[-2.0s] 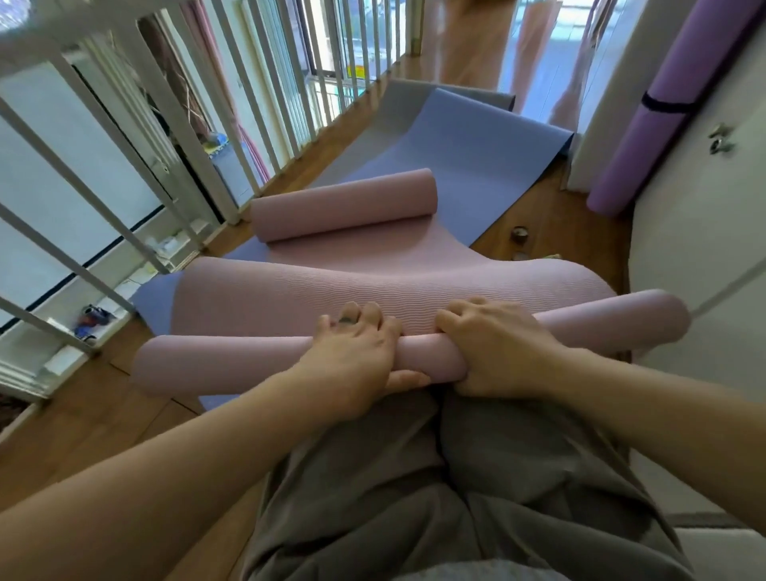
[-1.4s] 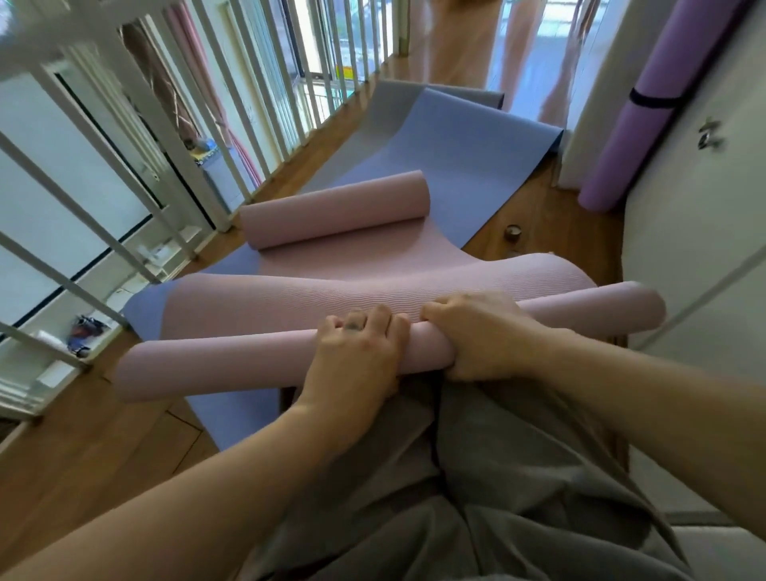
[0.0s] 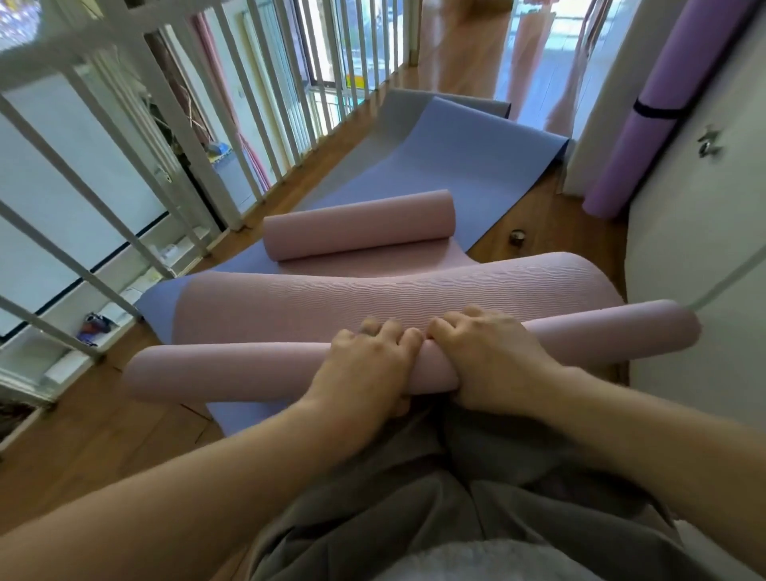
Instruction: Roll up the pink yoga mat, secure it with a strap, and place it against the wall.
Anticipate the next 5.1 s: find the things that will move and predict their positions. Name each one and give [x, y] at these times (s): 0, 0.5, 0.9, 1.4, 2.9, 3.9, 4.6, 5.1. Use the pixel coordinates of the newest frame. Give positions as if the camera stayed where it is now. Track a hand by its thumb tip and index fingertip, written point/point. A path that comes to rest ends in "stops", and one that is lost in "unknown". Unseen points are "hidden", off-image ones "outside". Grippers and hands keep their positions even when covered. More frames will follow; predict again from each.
pink yoga mat: [409, 317] [406, 306] [407, 297] [418, 330] [418, 306] [426, 330] [423, 307] [436, 352]
left hand: [401, 389]/[416, 331] [400, 358]/[414, 307] [394, 365]/[408, 303] [413, 405]/[433, 337] [418, 351]/[422, 286] [419, 388]/[420, 317] [417, 356]/[418, 291] [433, 415]/[435, 336]
right hand: [440, 381]/[425, 338] [426, 367]/[411, 323] [428, 350]/[418, 306] [440, 419]/[425, 364] [428, 345]/[425, 299] [429, 389]/[422, 334] [438, 359]/[443, 305] [454, 411]/[445, 358]

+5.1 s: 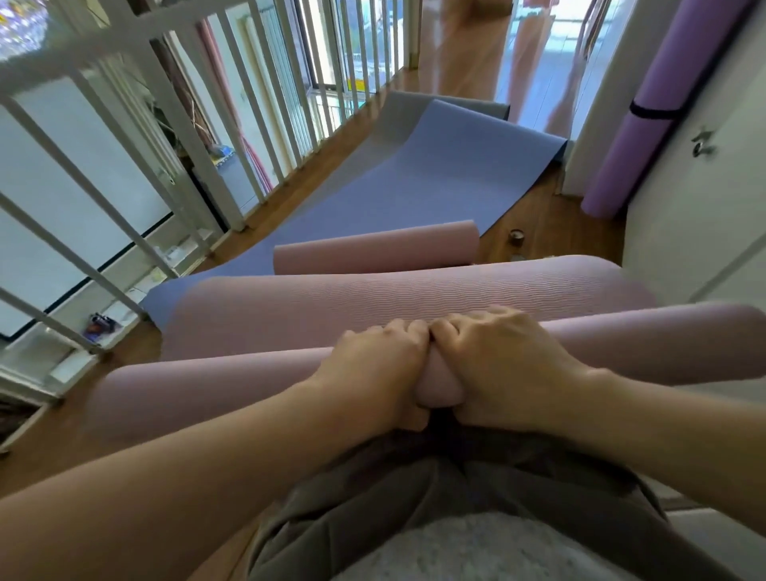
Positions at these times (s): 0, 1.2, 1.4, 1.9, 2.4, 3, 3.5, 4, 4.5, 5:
pink yoga mat: [431, 341] [422, 324] [423, 317] [433, 358] [425, 340] [428, 316] [433, 321] [430, 351] [423, 331] [426, 317]
left hand: [428, 401]/[430, 327] [403, 370]/[400, 302] [412, 348]/[416, 283] [432, 421]/[431, 342] [423, 391]/[419, 318] [419, 355]/[421, 278] [421, 360]/[425, 287] [404, 414]/[426, 320] [426, 384]/[421, 310] [429, 355]/[421, 289]
right hand: [448, 397]/[440, 347] [419, 370]/[415, 317] [427, 358]/[432, 303] [430, 427]/[429, 361] [423, 392]/[417, 325] [427, 359]/[422, 298] [429, 358]/[425, 299] [433, 420]/[424, 344] [422, 384]/[421, 310] [437, 368]/[439, 300]

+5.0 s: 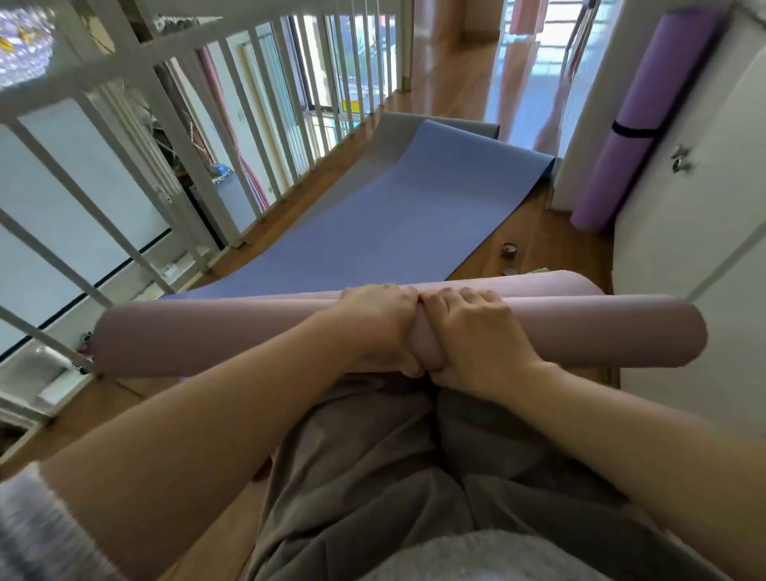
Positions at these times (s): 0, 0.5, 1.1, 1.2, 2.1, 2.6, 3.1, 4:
pink yoga mat: [421, 326] [434, 367] [422, 356] [430, 351] [425, 319] [424, 321] [416, 348] [416, 318]
left hand: [425, 363]/[416, 299] [434, 410]/[428, 328] [428, 405]/[417, 330] [428, 402]/[418, 323] [415, 349]/[422, 269] [410, 349]/[412, 275] [405, 402]/[406, 308] [402, 355]/[407, 266]
right hand: [433, 376]/[433, 309] [429, 417]/[422, 350] [420, 414]/[412, 335] [425, 411]/[418, 340] [428, 356]/[425, 292] [437, 351]/[433, 293] [431, 401]/[405, 334] [429, 345]/[418, 274]

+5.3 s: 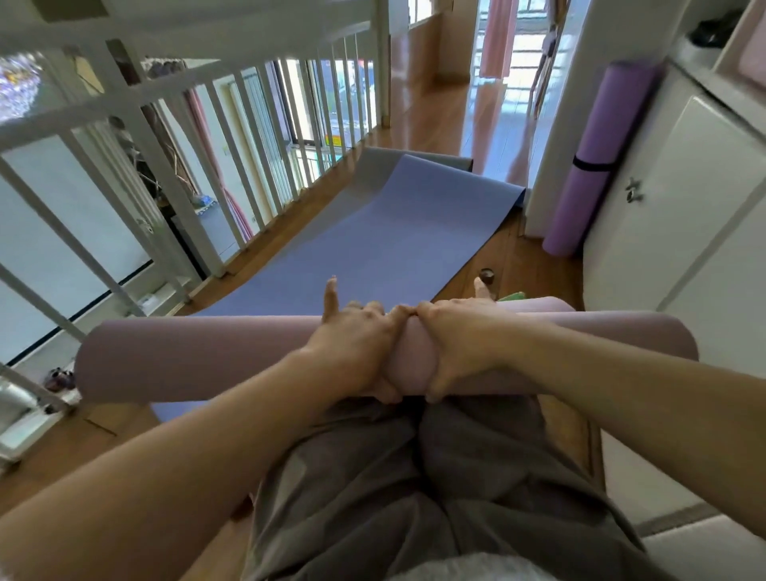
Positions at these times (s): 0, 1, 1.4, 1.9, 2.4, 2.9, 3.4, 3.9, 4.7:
pink yoga mat: [413, 353] [416, 358] [402, 360] [404, 347] [403, 331] [415, 366] [401, 336] [397, 350] [404, 333]
left hand: [405, 389]/[411, 297] [400, 384]/[407, 294] [409, 398]/[399, 314] [402, 377]/[392, 297] [391, 359]/[392, 280] [410, 406]/[409, 310] [397, 370]/[392, 286] [407, 373]/[409, 319] [402, 365]/[398, 287]
right hand: [420, 397]/[414, 318] [419, 392]/[414, 325] [423, 399]/[400, 316] [410, 387]/[402, 306] [411, 357]/[400, 287] [425, 412]/[404, 332] [413, 383]/[398, 303] [409, 403]/[394, 310] [409, 379]/[395, 309]

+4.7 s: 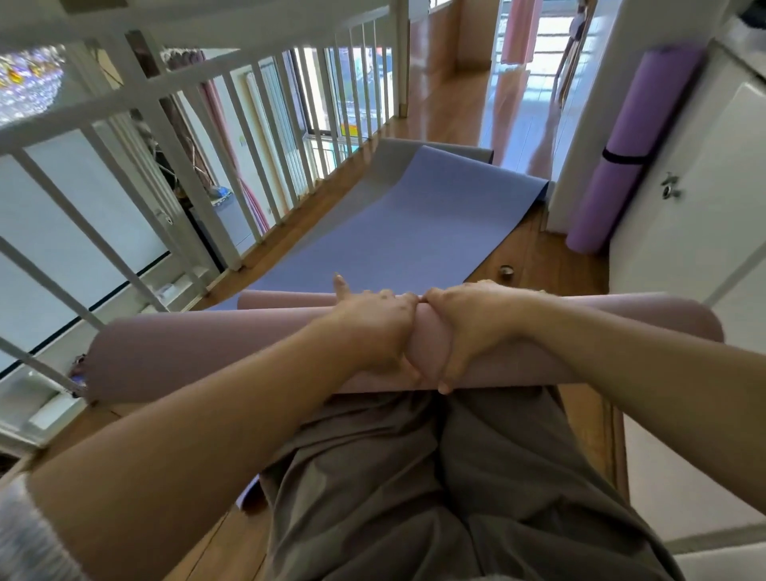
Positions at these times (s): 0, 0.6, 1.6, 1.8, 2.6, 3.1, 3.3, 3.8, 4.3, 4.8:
pink yoga mat: [426, 341] [423, 330] [428, 328] [423, 322] [430, 344] [422, 328] [417, 319] [398, 315] [395, 294] [390, 316]
left hand: [424, 376]/[420, 291] [422, 366]/[416, 277] [429, 388]/[423, 286] [429, 372]/[419, 279] [438, 416]/[430, 307] [422, 381]/[403, 310] [408, 387]/[407, 290] [408, 385]/[404, 298] [409, 367]/[406, 285] [395, 386]/[405, 302]
right hand: [432, 391]/[416, 314] [426, 373]/[420, 298] [431, 391]/[431, 305] [428, 381]/[423, 290] [439, 423]/[414, 307] [437, 411]/[424, 308] [432, 403]/[432, 311] [416, 297]/[391, 211] [413, 210]/[413, 174] [405, 208]/[404, 180]

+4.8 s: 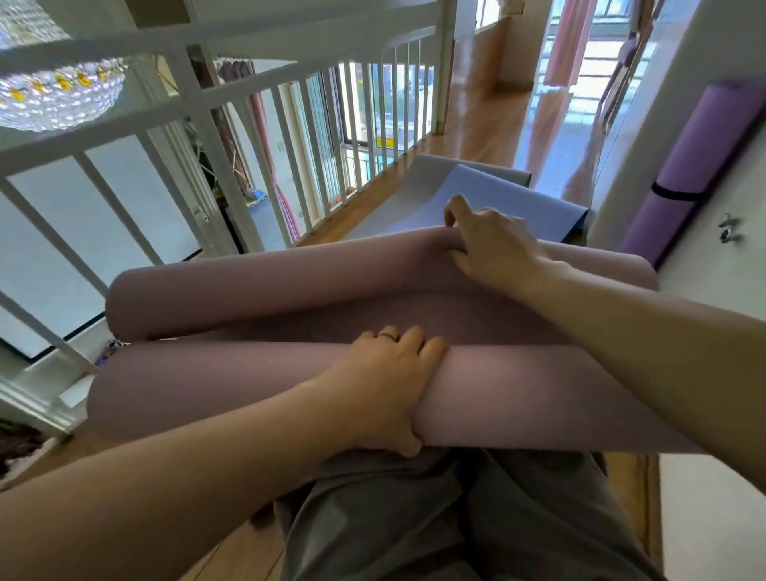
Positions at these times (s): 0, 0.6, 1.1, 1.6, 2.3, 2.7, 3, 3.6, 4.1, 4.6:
pink yoga mat: [425, 353] [421, 348] [435, 339] [436, 369] [438, 381] [430, 373] [428, 364] [430, 377] [434, 364] [440, 368]
left hand: [426, 432]/[442, 340] [437, 417]/[451, 331] [415, 410]/[451, 308] [420, 443]/[461, 345] [438, 459]/[472, 349] [443, 438]/[456, 346] [450, 415]/[457, 339] [434, 452]/[445, 357] [443, 404]/[455, 328] [444, 433]/[467, 325]
right hand: [449, 241]/[450, 212] [447, 280]/[440, 256] [462, 246]/[439, 198] [468, 312]/[449, 252] [474, 245]/[467, 229] [476, 249]/[473, 236] [474, 245]/[469, 235] [460, 265]/[445, 270] [457, 267]/[450, 271] [451, 277]/[450, 260]

